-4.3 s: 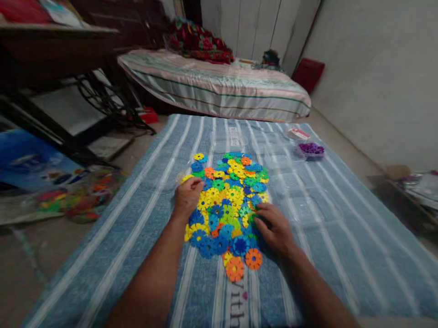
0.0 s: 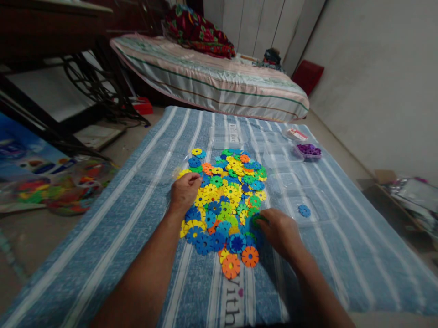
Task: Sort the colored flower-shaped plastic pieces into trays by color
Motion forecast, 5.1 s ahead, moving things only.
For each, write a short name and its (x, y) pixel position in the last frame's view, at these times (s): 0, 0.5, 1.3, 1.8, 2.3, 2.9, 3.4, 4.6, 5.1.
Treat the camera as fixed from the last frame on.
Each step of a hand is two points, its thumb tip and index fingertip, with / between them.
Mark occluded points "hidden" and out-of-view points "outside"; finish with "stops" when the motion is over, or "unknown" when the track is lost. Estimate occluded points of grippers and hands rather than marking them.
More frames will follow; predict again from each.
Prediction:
green flower piece: (255, 217) (288, 172) (286, 177) stops
yellow flower piece: hidden hidden hidden (252, 173) (278, 159) stops
green flower piece: hidden hidden hidden hidden (255, 200) (255, 201) (256, 200) hidden (297, 181)
right hand: (260, 221)/(261, 225) (292, 176)/(289, 177) (232, 196)/(229, 194) (255, 174)/(255, 181) (257, 183)/(254, 185) (254, 205)/(251, 198) (253, 205)/(252, 198) (276, 186)/(274, 178) (257, 221)/(253, 215)

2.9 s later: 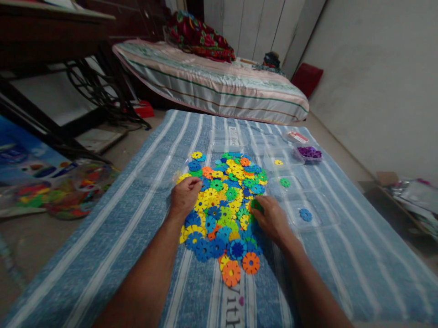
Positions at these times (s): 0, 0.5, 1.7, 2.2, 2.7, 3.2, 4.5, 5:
green flower piece: (255, 205) (257, 204) hidden (298, 185) stops
blue flower piece: hidden hidden (262, 226) (262, 226) (261, 225) hidden (310, 207) (310, 207)
right hand: (254, 209)/(251, 202) (254, 210)/(253, 202) (277, 190)/(275, 182) (257, 226)/(254, 220) (266, 232)/(258, 219) (290, 218)/(289, 209) (265, 238)/(262, 238) (278, 225)/(275, 228)

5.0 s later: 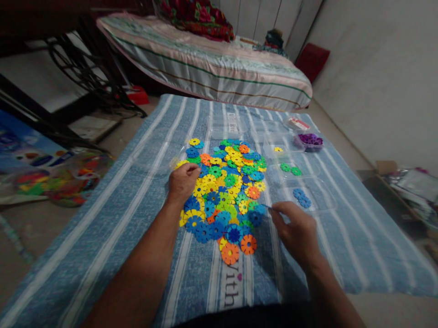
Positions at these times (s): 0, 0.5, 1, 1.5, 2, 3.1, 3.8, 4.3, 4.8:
blue flower piece: (266, 207) (294, 201) (294, 201) (294, 201) (294, 201) (294, 201) hidden hidden hidden
blue flower piece: (255, 219) (255, 219) (254, 217) (283, 200) (296, 194) (296, 194) hidden hidden hidden
orange flower piece: (248, 244) (248, 244) (248, 244) (248, 244) (250, 244) (256, 236) (264, 230) stops
blue flower piece: hidden hidden hidden (259, 211) hidden (256, 222) (294, 193) hidden hidden
blue flower piece: hidden hidden hidden hidden hidden hidden (252, 222) (252, 221) (292, 187)
right hand: (275, 209)/(272, 212) (264, 218)/(260, 211) (258, 221)/(255, 216) (288, 201)/(287, 202) (245, 244)/(246, 234) (256, 232)/(255, 233) (265, 217)/(265, 211) (249, 225)/(250, 223) (293, 191)/(293, 192)

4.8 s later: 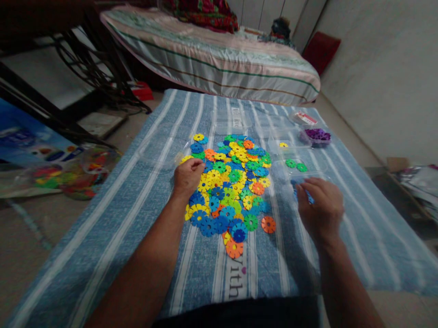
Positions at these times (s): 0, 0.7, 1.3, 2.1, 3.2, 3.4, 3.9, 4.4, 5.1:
small dark blue flower piece: (240, 235) (241, 229) (243, 227) (257, 232) stops
blue flower piece: (237, 228) (237, 227) (238, 227) (302, 192) hidden hidden hidden hidden hidden
blue flower piece: hidden (220, 225) (220, 225) (220, 225) (261, 203) (305, 187) hidden hidden hidden
blue flower piece: hidden (207, 230) (207, 230) (207, 230) (207, 230) (207, 230) (207, 230) (206, 233) (301, 186)
right hand: (298, 187)/(298, 188) (240, 234)/(238, 222) (242, 229)/(241, 222) (267, 211)/(266, 208) (268, 203)/(270, 206) (304, 186)/(308, 187) (205, 241)/(209, 225) (211, 235)/(206, 236) (300, 185)/(300, 185)

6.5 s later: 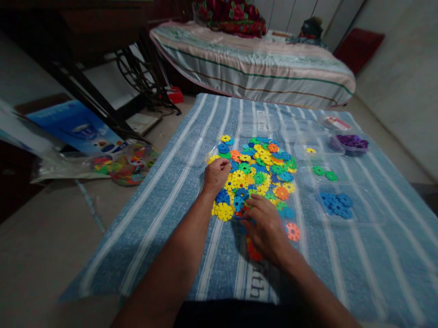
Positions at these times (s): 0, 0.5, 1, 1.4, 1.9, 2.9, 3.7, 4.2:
yellow flower piece: hidden hidden hidden (230, 197) (262, 183) (317, 145) (317, 145) hidden
yellow flower piece: hidden hidden hidden hidden hidden (270, 204) (314, 140) (314, 140)
right hand: (245, 218)/(242, 219) (301, 198)/(302, 196) (218, 211)/(218, 205) (219, 214)/(225, 204) (264, 186)/(264, 190) (269, 209)/(267, 205) (296, 168)/(293, 167) (262, 210)/(258, 202)

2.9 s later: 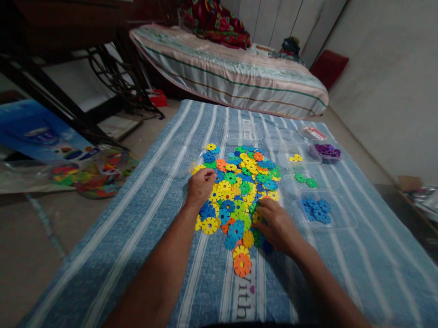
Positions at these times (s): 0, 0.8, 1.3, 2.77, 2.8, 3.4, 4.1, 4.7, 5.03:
yellow flower piece: (257, 217) (295, 155) (295, 155) hidden hidden hidden hidden hidden hidden
yellow flower piece: hidden hidden hidden (272, 198) (266, 202) (262, 214) (301, 145) (297, 157) (297, 157)
right hand: (256, 221)/(254, 217) (280, 179)/(278, 178) (249, 222)/(245, 214) (271, 196)/(268, 198) (267, 202)/(264, 206) (261, 220)/(261, 220) (300, 155)/(301, 153) (268, 222)/(271, 223) (269, 220)/(268, 223)

